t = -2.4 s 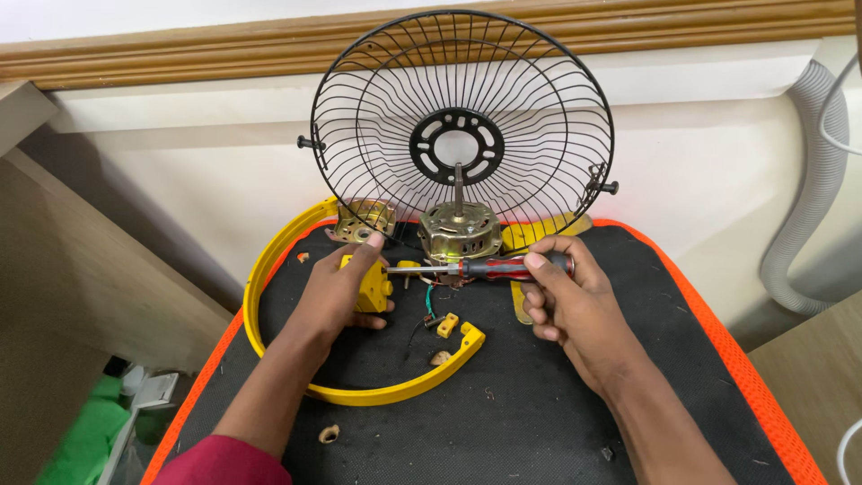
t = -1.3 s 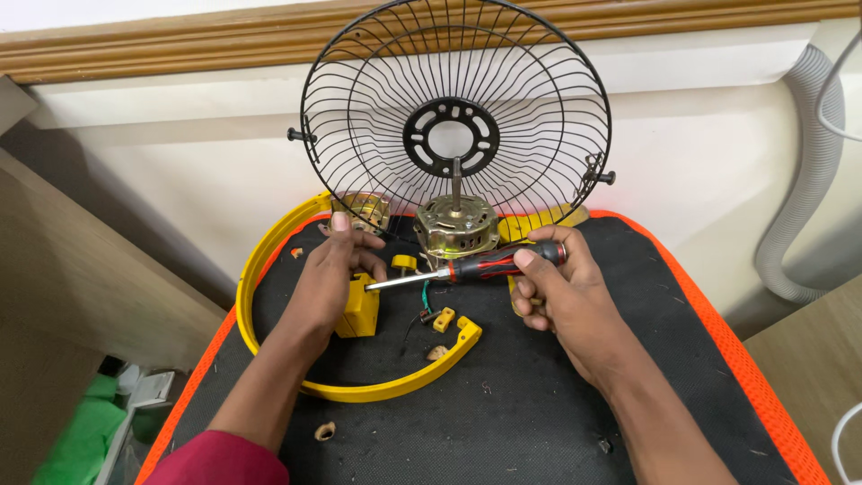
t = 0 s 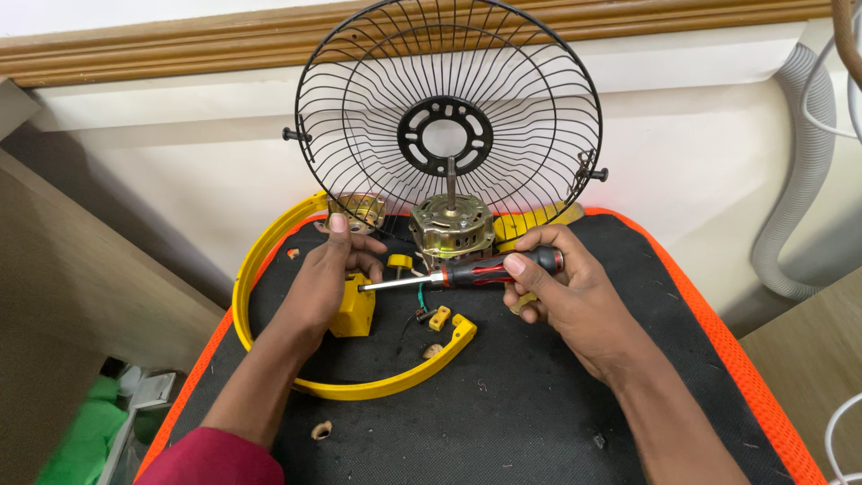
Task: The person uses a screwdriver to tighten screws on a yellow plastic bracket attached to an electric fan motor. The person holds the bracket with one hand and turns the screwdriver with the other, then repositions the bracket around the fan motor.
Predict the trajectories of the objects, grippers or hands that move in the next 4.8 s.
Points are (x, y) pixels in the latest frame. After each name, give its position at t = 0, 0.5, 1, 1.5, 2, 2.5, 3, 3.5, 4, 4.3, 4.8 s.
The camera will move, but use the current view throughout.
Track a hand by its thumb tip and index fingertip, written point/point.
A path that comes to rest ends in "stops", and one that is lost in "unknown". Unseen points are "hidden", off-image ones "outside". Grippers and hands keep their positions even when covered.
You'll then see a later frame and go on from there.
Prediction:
right hand: (516, 258)/(519, 258) (514, 248)/(520, 237) (515, 247)/(521, 238) (513, 244)/(519, 240) (517, 232)/(513, 255) (514, 245)/(515, 256) (517, 248)/(514, 255) (518, 256)/(515, 254) (503, 263)/(514, 246) (513, 247)/(515, 250) (515, 253)/(513, 253)

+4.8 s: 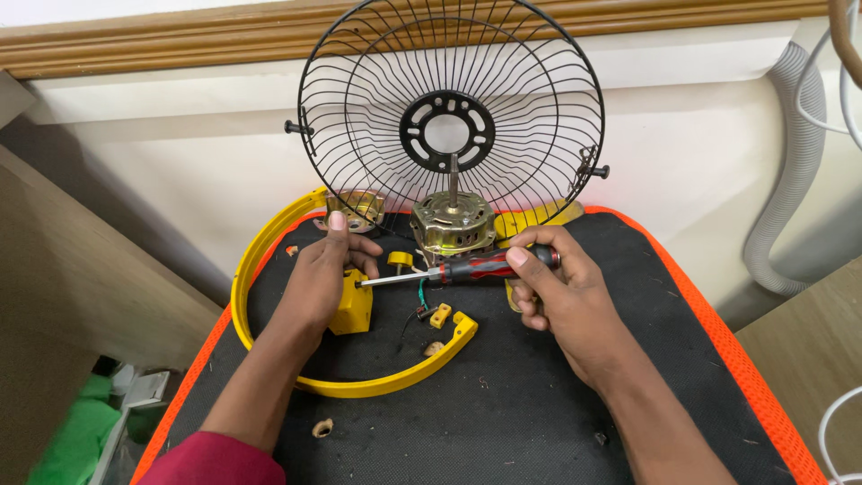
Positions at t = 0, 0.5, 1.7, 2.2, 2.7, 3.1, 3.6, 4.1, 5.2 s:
right hand: (514, 251)/(512, 251) (517, 245)/(512, 252) (517, 240)/(516, 245) (517, 239)/(510, 241) (523, 234)/(513, 264) (535, 229)/(511, 258) (521, 237)/(513, 261) (518, 238)/(515, 246) (503, 252)/(517, 254)

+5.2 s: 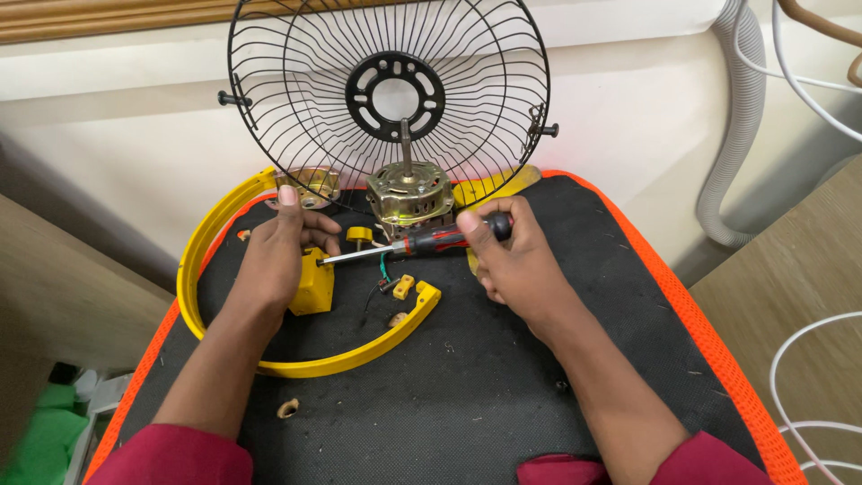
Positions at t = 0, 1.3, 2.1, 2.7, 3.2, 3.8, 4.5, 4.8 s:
red and black screwdriver: (416, 244) (417, 242) (451, 219) (410, 202) (410, 220) (415, 232) (419, 229) (420, 224)
yellow plastic bracket block: (311, 283) (312, 287) (328, 242) (257, 235) (287, 248) (297, 255) (306, 257) (304, 253)
left hand: (286, 188)/(334, 236) (281, 188)/(334, 236) (346, 231)/(307, 194) (231, 184)/(282, 189) (274, 198)/(300, 216) (288, 205)/(314, 229) (298, 206)/(324, 234) (293, 202)/(322, 229)
right hand: (463, 219)/(479, 221) (463, 214)/(475, 220) (505, 193)/(512, 210) (497, 181)/(482, 196) (472, 201)/(472, 201) (469, 202)/(466, 213) (478, 204)/(474, 208) (478, 204)/(475, 204)

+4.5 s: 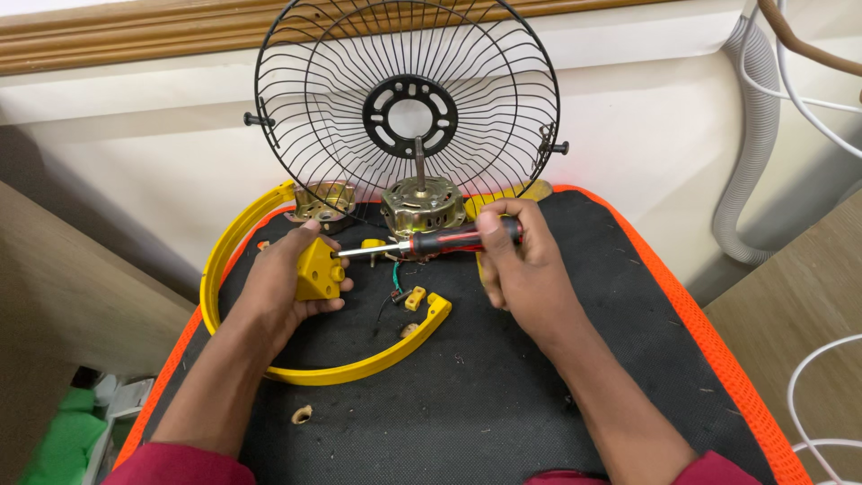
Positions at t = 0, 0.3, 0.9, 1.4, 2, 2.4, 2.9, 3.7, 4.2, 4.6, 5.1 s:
right hand: (483, 219)/(480, 224) (484, 220)/(481, 220) (484, 220)/(482, 245) (483, 225)/(485, 247) (481, 226)/(484, 222) (482, 233)/(480, 227) (473, 235)/(475, 229) (477, 227)/(483, 231) (488, 226)/(486, 232) (481, 233)/(479, 233) (485, 214)/(473, 240)

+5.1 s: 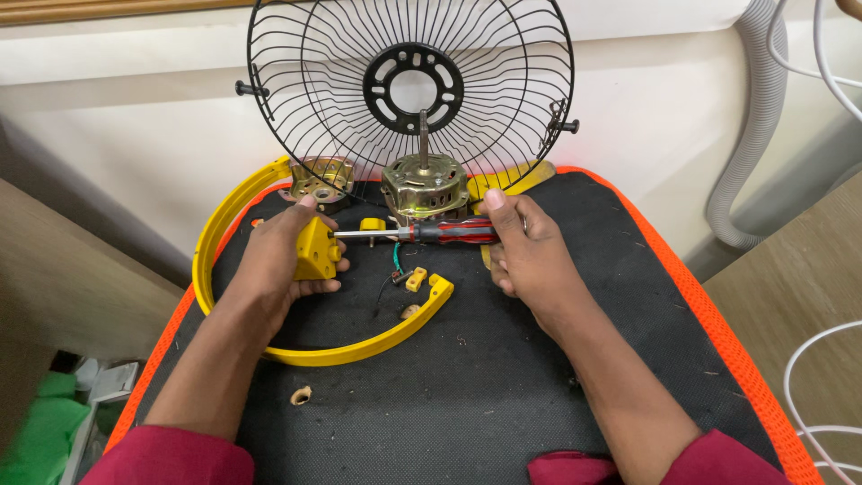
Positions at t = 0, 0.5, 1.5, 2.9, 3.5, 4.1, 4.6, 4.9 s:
red and black screwdriver: (428, 233) (423, 226) (448, 228) (415, 227) (405, 240) (429, 238) (447, 232) (444, 238)
yellow plastic bracket block: (315, 251) (312, 246) (281, 236) (285, 232) (290, 246) (312, 236) (332, 247) (330, 245)
left hand: (306, 200)/(333, 227) (292, 195)/(324, 222) (259, 187)/(291, 192) (257, 199)/(286, 196) (277, 204)/(292, 209) (310, 192)/(323, 202) (329, 208)/(338, 211) (326, 204)/(337, 208)
right hand: (491, 191)/(477, 219) (486, 213)/(480, 208) (507, 192)/(504, 203) (472, 200)/(473, 199) (457, 229)/(459, 216) (482, 207)/(482, 221) (505, 201)/(507, 209) (493, 206)/(497, 221)

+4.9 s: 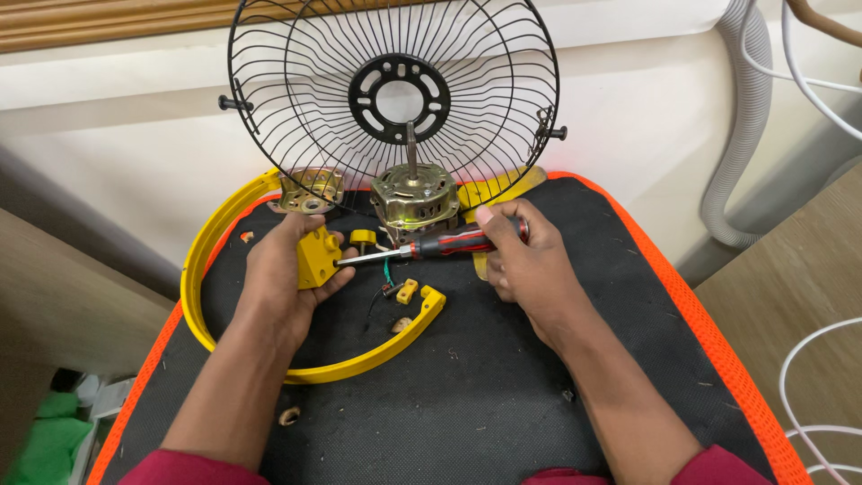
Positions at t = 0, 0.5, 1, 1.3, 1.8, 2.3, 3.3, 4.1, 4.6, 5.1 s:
red and black screwdriver: (432, 247) (431, 244) (467, 223) (431, 258) (412, 271) (412, 262) stops
yellow plastic bracket block: (318, 257) (317, 256) (281, 249) (285, 252) (292, 252) (293, 254) (341, 266) (352, 269) stops
yellow knob with threaded bolt: (362, 237) (362, 237) (362, 237) (362, 237) (362, 237) (364, 239) (367, 242) (375, 261) (377, 250) (375, 273)
left hand: (312, 217)/(324, 220) (313, 215)/(324, 220) (260, 216)/(285, 211) (261, 212)/(283, 210) (270, 216)/(288, 213) (268, 218)/(295, 208) (322, 207)/(360, 229) (345, 214)/(370, 243) (350, 216)/(377, 240) (340, 214)/(366, 237)
right hand: (479, 214)/(484, 228) (492, 220)/(484, 219) (556, 199)/(546, 199) (485, 225)/(477, 235) (424, 258)/(440, 255) (349, 253)/(327, 231) (363, 260)/(358, 227) (378, 241)/(374, 256) (359, 253)/(381, 257) (368, 270)/(378, 238)

